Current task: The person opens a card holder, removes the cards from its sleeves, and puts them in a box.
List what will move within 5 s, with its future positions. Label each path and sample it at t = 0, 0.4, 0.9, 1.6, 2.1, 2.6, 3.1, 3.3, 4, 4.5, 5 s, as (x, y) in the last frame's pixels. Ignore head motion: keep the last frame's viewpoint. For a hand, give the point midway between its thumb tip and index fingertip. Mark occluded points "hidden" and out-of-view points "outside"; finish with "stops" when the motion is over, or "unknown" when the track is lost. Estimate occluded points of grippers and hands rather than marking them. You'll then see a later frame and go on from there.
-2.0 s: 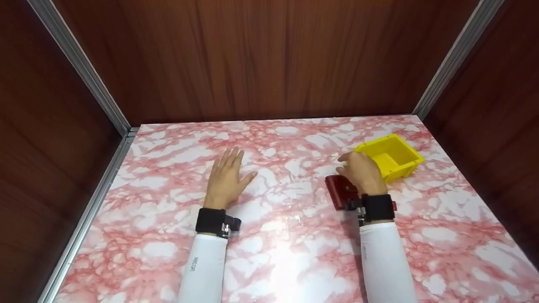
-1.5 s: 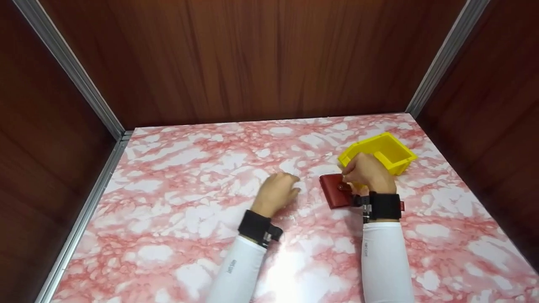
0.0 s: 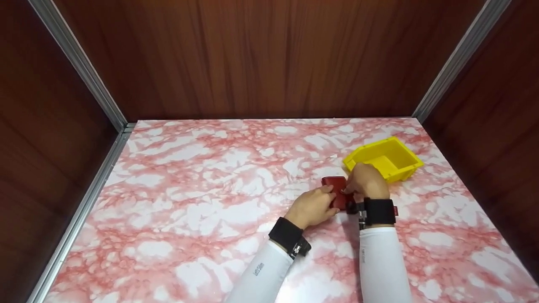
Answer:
red card holder: (337, 193) (332, 192) (322, 191) (300, 190) (285, 193) (281, 196) (273, 199) stops
left hand: (339, 203) (333, 199) (320, 196) (295, 189) (282, 184) (276, 186) (269, 187) (268, 188) (266, 193) stops
right hand: (350, 187) (345, 187) (333, 185) (308, 184) (294, 187) (290, 191) (284, 193) (283, 193) (283, 189) (277, 192) (275, 194)

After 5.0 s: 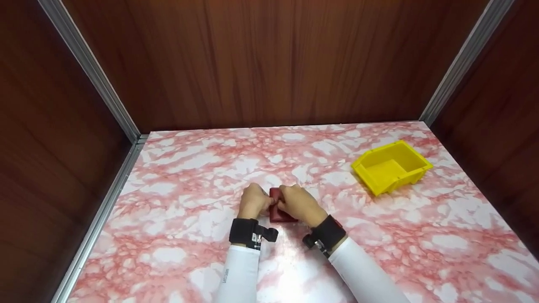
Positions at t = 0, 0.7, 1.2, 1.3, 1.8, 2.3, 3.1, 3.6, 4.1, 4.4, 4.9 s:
left hand: (275, 198) (275, 199) (274, 199) (274, 199) (274, 199) (276, 199) (277, 198) (277, 199) (277, 199) (277, 199) (280, 186)
right hand: (285, 199) (286, 198) (285, 199) (285, 198) (285, 199) (288, 196) (302, 192) (314, 198) (313, 201) (309, 202) (308, 203)

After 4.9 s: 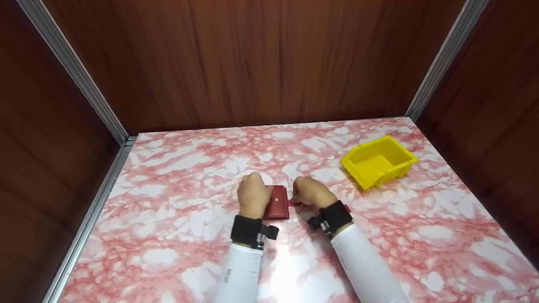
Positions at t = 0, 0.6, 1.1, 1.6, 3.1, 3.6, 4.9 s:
red card holder: (275, 202) (285, 202) (286, 201) (286, 201) (271, 204) stops
left hand: (270, 184) (289, 192) (289, 194) (292, 196) (256, 189) (241, 195) (242, 197)

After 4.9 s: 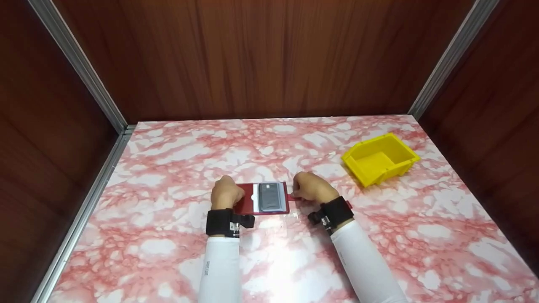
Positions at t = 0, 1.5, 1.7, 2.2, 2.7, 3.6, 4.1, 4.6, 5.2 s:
left hand: (242, 190) (259, 189) stops
right hand: (298, 192) (281, 192) (279, 193) stops

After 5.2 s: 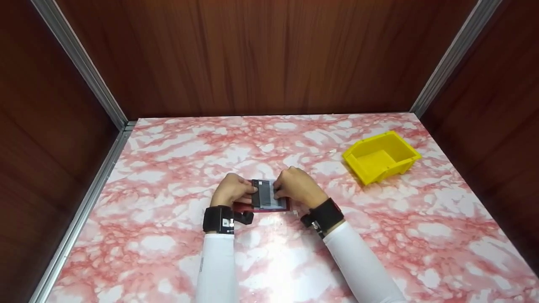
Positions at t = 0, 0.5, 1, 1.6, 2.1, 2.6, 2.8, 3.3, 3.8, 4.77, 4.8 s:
black chip card: (261, 193) (255, 191) (250, 185) (260, 180) (265, 177) (273, 174) (274, 173) (285, 166) (343, 145) (364, 159) (364, 159)
left hand: (259, 186) (253, 184) (249, 179) (256, 174) (263, 170) (272, 168) (272, 168) (274, 170) (267, 169) stops
right hand: (278, 192) (278, 192) (277, 192) (281, 189) (284, 176) (284, 169) (284, 169) (295, 161) (354, 139) (372, 154) (372, 154)

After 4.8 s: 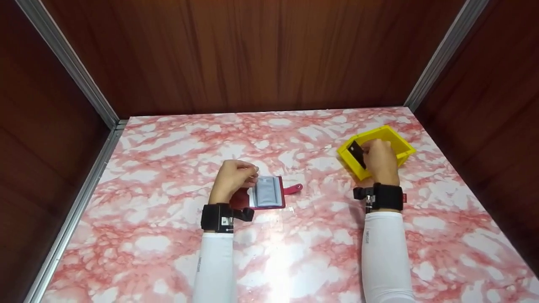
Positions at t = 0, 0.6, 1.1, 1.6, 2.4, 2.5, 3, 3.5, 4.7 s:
left hand: (261, 166) (261, 166) (261, 165) (259, 165) (250, 183) (249, 184) (249, 185) (249, 185) (238, 180)
right hand: (367, 149) (364, 150) (370, 150) (354, 142) (276, 182) (276, 184) (275, 187) (271, 188) (256, 190)

